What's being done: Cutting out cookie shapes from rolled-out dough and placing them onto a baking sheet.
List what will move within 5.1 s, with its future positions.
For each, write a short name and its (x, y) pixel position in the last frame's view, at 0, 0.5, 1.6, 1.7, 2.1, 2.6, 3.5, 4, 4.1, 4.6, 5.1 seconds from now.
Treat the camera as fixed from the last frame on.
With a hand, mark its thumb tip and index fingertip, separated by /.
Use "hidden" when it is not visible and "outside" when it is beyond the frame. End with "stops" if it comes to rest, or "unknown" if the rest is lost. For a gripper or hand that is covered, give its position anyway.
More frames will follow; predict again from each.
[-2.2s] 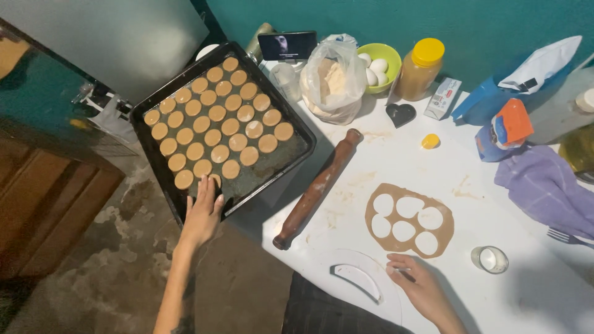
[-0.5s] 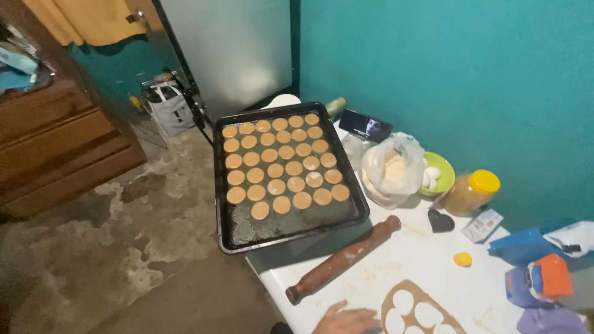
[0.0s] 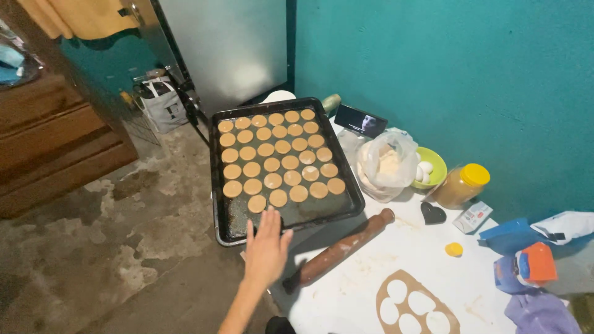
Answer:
piece of brown cookie dough: (415, 307) (415, 307) (400, 289) (387, 287) (398, 314) (388, 322) (398, 317) outside outside outside outside
left hand: (289, 231)/(274, 211) (279, 219)/(258, 197) (363, 332)/(366, 326) outside/(367, 329) (358, 329)/(362, 325) (370, 284)/(405, 293) (369, 246)/(395, 273) (404, 309)/(424, 321) outside/(418, 292) (404, 288)/(437, 316) (436, 320)/(442, 325)

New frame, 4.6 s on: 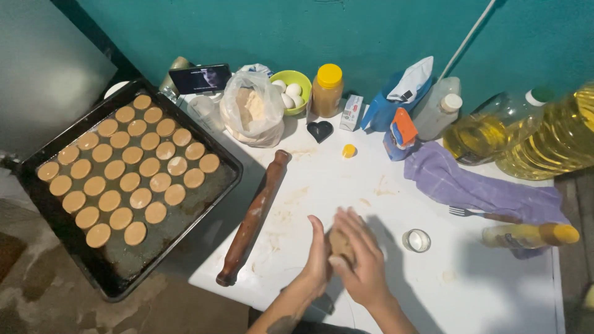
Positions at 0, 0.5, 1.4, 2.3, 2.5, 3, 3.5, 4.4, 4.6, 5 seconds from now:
wooden rolling pin: (253, 216) (253, 216) (253, 216) (261, 217) (268, 218) (291, 227) (280, 226) (284, 228) (287, 229) (310, 240)
piece of brown cookie dough: (340, 245) (349, 246) hidden (339, 242) (337, 235) hidden hidden hidden hidden (340, 230)
left hand: (309, 216)/(348, 219) (343, 225)/(354, 223) (353, 239)/(346, 215) (260, 250)/(240, 239) (260, 255)/(242, 238) (276, 260)/(262, 240) (265, 264)/(250, 246) (267, 268)/(251, 250) (268, 269)/(253, 249) (279, 269)/(271, 244)
right hand: (330, 253)/(339, 218) (341, 244)/(352, 217) (358, 234)/(356, 222) (330, 243)/(342, 232) (332, 250)/(343, 223) (327, 240)/(337, 223) (322, 234)/(334, 230) (318, 224)/(343, 204) (319, 232)/(339, 211) (351, 248)/(366, 219)

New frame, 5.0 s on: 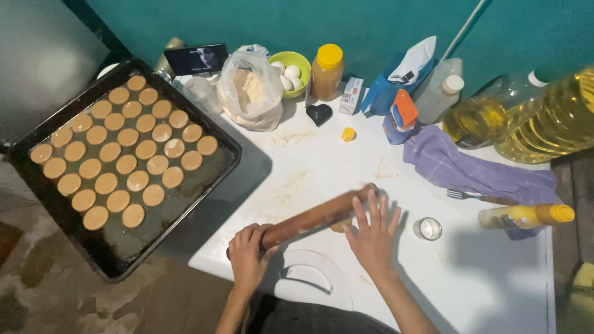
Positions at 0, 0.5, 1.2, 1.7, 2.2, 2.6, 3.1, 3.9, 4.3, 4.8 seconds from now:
wooden rolling pin: (306, 221) (326, 216) (327, 207) (322, 236) (249, 249) (275, 227) (323, 226) (322, 211) (324, 237) (324, 252)
piece of brown cookie dough: (341, 225) (341, 225) (341, 225) (341, 225) (332, 216) (331, 212) (329, 215) (329, 215) (329, 215) (322, 223)
left hand: (276, 251)/(267, 227) (297, 226)/(297, 198) (301, 205)/(288, 178) (300, 254)/(298, 229) (240, 297)/(221, 281) (255, 270)/(239, 249) (299, 242)/(293, 217) (300, 216)/(278, 185) (281, 252)/(283, 224) (288, 268)/(291, 240)
right hand: (347, 227)/(361, 198) (352, 232)/(365, 205) (356, 201)/(369, 176) (356, 221)/(369, 199) (329, 207)/(333, 196) (349, 219)/(363, 199) (358, 235)/(369, 208) (351, 219)/(366, 187) (355, 246)/(372, 216) (329, 215)/(338, 213)

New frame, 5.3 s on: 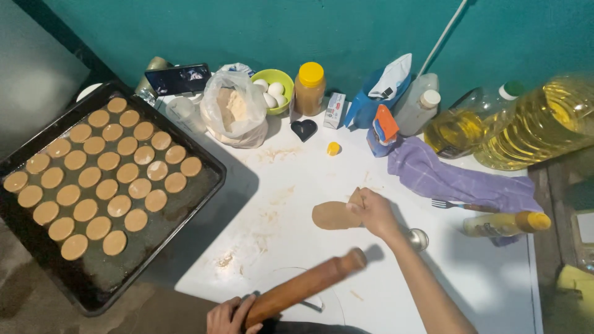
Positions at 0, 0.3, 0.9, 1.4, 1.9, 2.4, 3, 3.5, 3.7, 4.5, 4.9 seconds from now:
wooden rolling pin: (292, 292) (253, 230) (241, 226) (238, 231) stops
piece of brown cookie dough: (337, 213) (332, 220) (340, 229) (326, 239) (317, 240) (318, 237) (336, 236) (301, 242) (325, 247) (315, 256) (344, 246)
left hand: (261, 323)/(253, 296) (245, 270)/(227, 250) (239, 255)/(219, 235) (312, 255)/(317, 241) (309, 238)/(313, 230) (305, 226)/(313, 229) (326, 247)/(316, 233) (272, 217)/(307, 225) (282, 236)/(336, 232) (285, 223)/(334, 228) (336, 260)/(328, 220)
right hand: (350, 204)/(357, 198) (335, 217)/(336, 209) (359, 219)/(364, 217) (342, 234)/(338, 227) (347, 244)/(347, 233) (340, 238)/(343, 232) (348, 219)/(336, 228) (314, 258)/(319, 225) (302, 248)/(311, 224) (300, 271)/(306, 235) (378, 232)/(344, 241)

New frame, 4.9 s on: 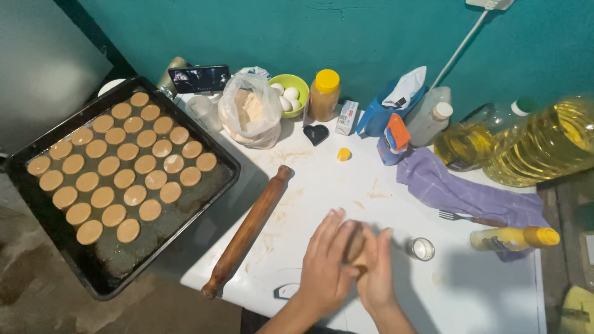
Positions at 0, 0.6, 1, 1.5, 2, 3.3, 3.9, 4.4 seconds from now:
wooden rolling pin: (247, 231) (247, 231) (247, 231) (247, 231) (248, 226) (212, 224) stops
piece of brown cookie dough: (355, 246) hidden hidden hidden hidden (392, 249) (394, 234) (345, 234)
left hand: (348, 256)/(341, 219) (314, 219)/(323, 207) (295, 229)/(324, 222) (264, 243)/(265, 237) (252, 250)/(223, 235) (326, 192)/(308, 167) (358, 257)/(371, 232) (295, 240)/(298, 213)
right hand: (388, 235)/(354, 243) (335, 237)/(327, 224) (325, 249)/(327, 248) (334, 223)/(330, 208) (321, 221)/(333, 198) (387, 247)/(394, 238) (398, 227)/(397, 222) (351, 229)/(351, 219)

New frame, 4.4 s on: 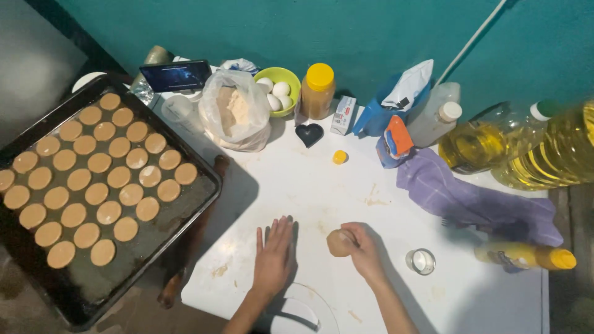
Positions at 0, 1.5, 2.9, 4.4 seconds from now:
wooden rolling pin: (195, 237) (316, 258) (279, 238) (307, 211)
piece of brown cookie dough: (340, 243) (328, 244) (327, 246) (315, 213)
left hand: (286, 251)/(289, 222) (297, 263)/(296, 242) (267, 242)/(273, 246) (287, 182)/(283, 172)
right hand: (346, 238)/(346, 227) (355, 271)/(361, 248) (345, 257)/(336, 254) (344, 190)/(351, 169)

